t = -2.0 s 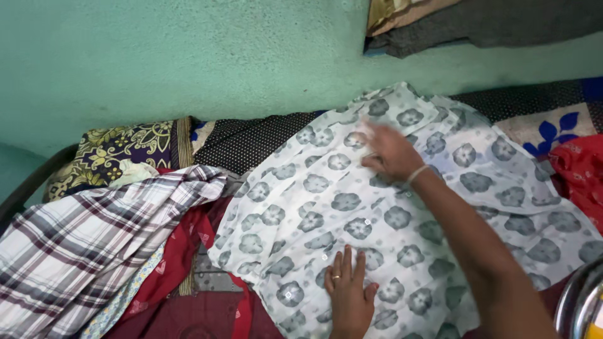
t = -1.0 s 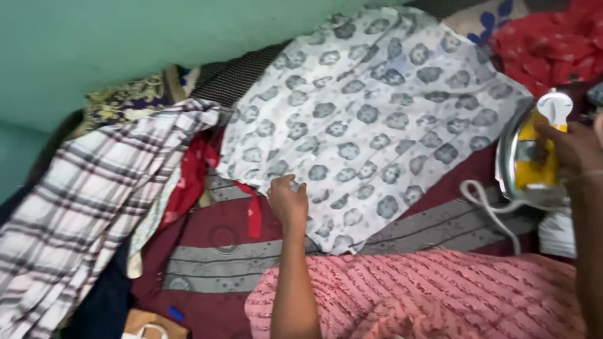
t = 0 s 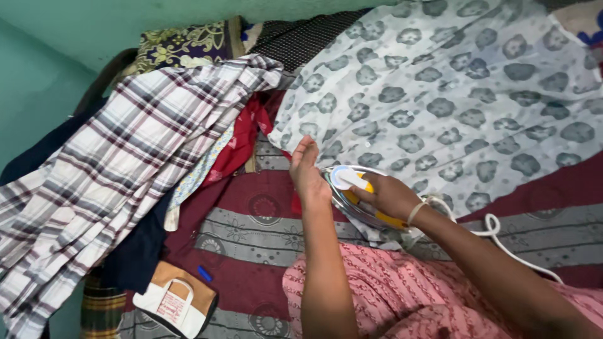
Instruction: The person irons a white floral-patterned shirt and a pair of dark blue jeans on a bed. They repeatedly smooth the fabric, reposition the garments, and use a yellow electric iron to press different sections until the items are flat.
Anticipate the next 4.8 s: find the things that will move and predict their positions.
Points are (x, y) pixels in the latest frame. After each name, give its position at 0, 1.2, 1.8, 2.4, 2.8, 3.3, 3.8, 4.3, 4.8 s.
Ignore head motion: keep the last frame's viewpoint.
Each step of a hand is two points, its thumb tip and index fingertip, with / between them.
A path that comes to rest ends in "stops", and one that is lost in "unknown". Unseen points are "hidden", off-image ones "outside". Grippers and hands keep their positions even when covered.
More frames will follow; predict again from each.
white floral-patterned shirt: (429, 113) (412, 113) (414, 115) (418, 113) (434, 108) (431, 112) (412, 129) (407, 147) (410, 148)
yellow electric iron: (367, 200) (504, 142) (566, 122) outside outside outside stops
left hand: (314, 145)/(309, 137) (412, 217)/(387, 155) (412, 218)/(386, 153) (411, 217)/(387, 152) (422, 243)/(413, 176) (398, 202)/(416, 177) (370, 220)/(368, 216) (426, 204)/(431, 195) (495, 206)/(505, 167)
right hand: (352, 190)/(362, 178) (508, 123)/(525, 127) (568, 103)/(591, 105) outside outside (561, 183)/(537, 156) (524, 207)/(514, 205) (560, 187)/(561, 164) outside

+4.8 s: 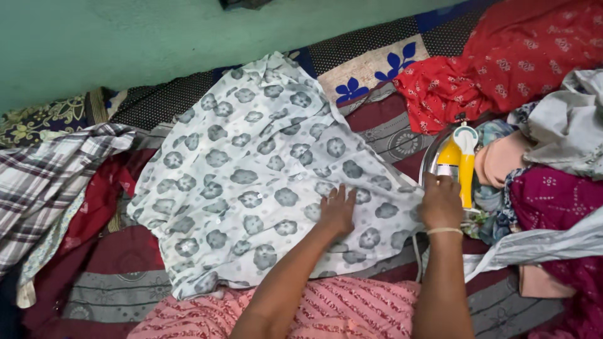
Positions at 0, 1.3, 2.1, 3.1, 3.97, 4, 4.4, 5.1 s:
white floral-patterned shirt: (269, 184) (260, 187) (266, 184) (269, 190) (266, 189) (267, 188) (270, 182) (270, 170)
yellow electric iron: (452, 169) (452, 169) (452, 169) (452, 164) (322, 149) (324, 146) (357, 172) (229, 222)
left hand: (350, 223)/(353, 188) (322, 148)/(326, 133) (339, 146)/(343, 124) (262, 228)/(266, 215) (251, 243)/(228, 205) (251, 243)/(228, 205) (253, 242)/(224, 203) (185, 237)/(182, 222)
right hand: (426, 198)/(421, 177) (358, 220)/(352, 192) (356, 217)/(353, 192) (461, 155)/(472, 146) (328, 139)/(332, 117) (330, 138)/(333, 115) (362, 160)/(365, 135) (229, 206)/(228, 182)

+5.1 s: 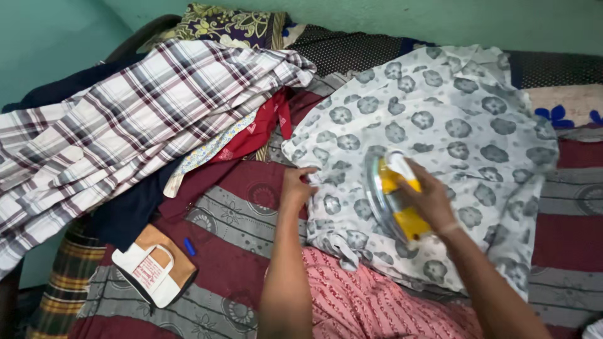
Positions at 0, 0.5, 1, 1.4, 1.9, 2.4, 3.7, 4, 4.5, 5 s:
white floral-patterned shirt: (433, 160) (427, 164) (429, 158) (427, 153) (427, 152) (422, 166) (379, 180) (381, 178) (382, 171) (387, 177)
yellow electric iron: (398, 196) (385, 215) (355, 170) (323, 145) (317, 147) (393, 108) (429, 95) (442, 132) (437, 79) (482, 137)
left hand: (312, 187)/(314, 172) (306, 175)/(303, 154) (298, 174)/(300, 157) (298, 172)/(295, 159) (301, 173)/(297, 160) (307, 174)/(304, 153) (361, 191)/(334, 152) (371, 197)/(332, 151) (371, 196)/(332, 149) (393, 196)/(376, 152)
right hand: (401, 180)/(407, 156) (381, 207)/(381, 179) (357, 157)/(356, 136) (323, 133)/(322, 112) (315, 138)/(311, 117) (395, 94)/(402, 73) (429, 85)/(436, 64) (438, 120)/(444, 99) (437, 72)/(446, 50) (475, 127)/(485, 108)

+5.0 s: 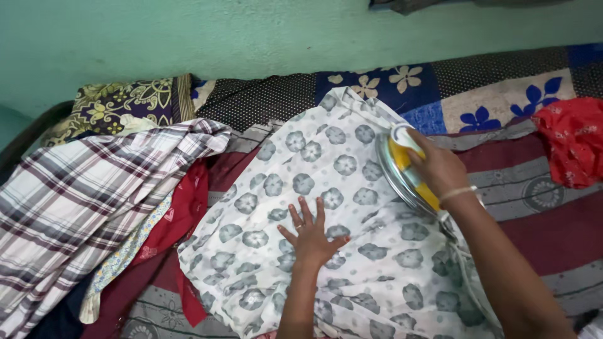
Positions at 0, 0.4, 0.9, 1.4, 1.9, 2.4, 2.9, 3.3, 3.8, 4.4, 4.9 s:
white floral-patterned shirt: (334, 221) (333, 220) (343, 224) (345, 214) (420, 258) outside hidden (410, 148) outside (414, 165) (349, 184)
yellow electric iron: (410, 171) (407, 145) (491, 200) (577, 254) outside stops
left hand: (345, 240)/(316, 196) (349, 242)/(317, 200) (337, 238)/(312, 207) (237, 259)/(214, 262) (342, 321)/(365, 262) (333, 326)/(340, 307) unknown
right hand: (405, 154)/(409, 131) (409, 133)/(414, 111) (494, 182)/(502, 159) (582, 244)/outside (439, 332)/(430, 295) outside unknown

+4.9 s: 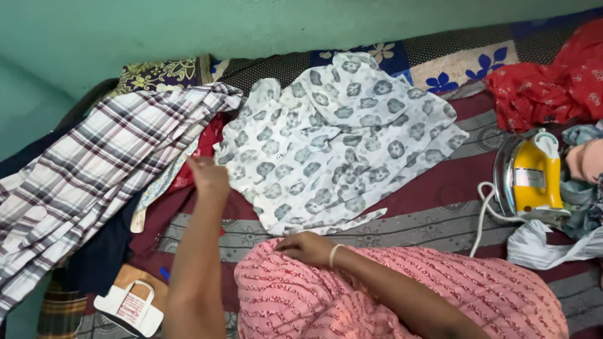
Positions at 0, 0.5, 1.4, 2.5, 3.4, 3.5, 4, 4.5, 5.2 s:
white floral-patterned shirt: (334, 146) (329, 147) (317, 161) (320, 156) (316, 157) (322, 156) (341, 149) (329, 153) (322, 162)
yellow electric iron: (529, 179) (529, 179) (529, 179) (429, 160) (412, 199) (409, 198) (327, 180) (294, 216) (405, 140)
left hand: (224, 174)/(215, 170) (318, 190)/(321, 181) (351, 236)/(357, 215) (334, 220)/(337, 200) (273, 211)/(271, 200) (273, 212)/(270, 199) (263, 214)/(255, 199) (264, 209)/(255, 199) (286, 206)/(271, 186)
right hand: (281, 254)/(274, 248) (377, 220)/(372, 187) (443, 172)/(460, 150) (430, 142)/(431, 150) (410, 174)/(410, 188) (409, 173)/(408, 185) (323, 157)/(328, 170) (281, 199)/(288, 200) (406, 116)/(419, 121)

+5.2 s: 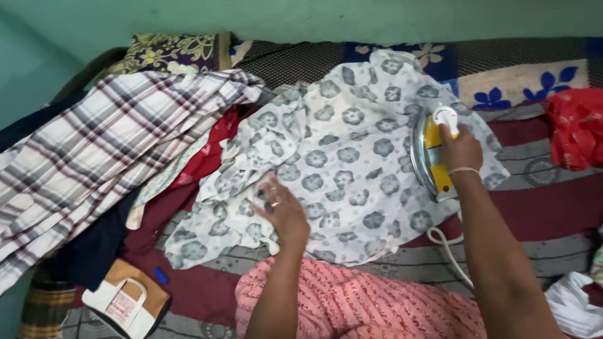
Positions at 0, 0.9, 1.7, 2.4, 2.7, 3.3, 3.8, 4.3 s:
white floral-patterned shirt: (339, 165) (326, 165) (340, 182) (339, 173) (338, 173) (346, 167) (340, 170) (342, 174)
yellow electric iron: (436, 153) (533, 202) (587, 215) (406, 214) (372, 191) (313, 182) (274, 175) (331, 129)
left hand: (294, 207)/(280, 185) (449, 206)/(433, 163) (467, 237)/(467, 233) (284, 191)/(274, 174) (253, 204)/(253, 196) (239, 177)/(198, 165) (266, 205)/(220, 178) (281, 187)/(243, 165)
right hand: (441, 126)/(454, 132) (554, 190)/(545, 194) outside (406, 194)/(404, 199) (368, 171)/(370, 179) (302, 164)/(307, 168) (263, 160)/(271, 159) (329, 113)/(342, 107)

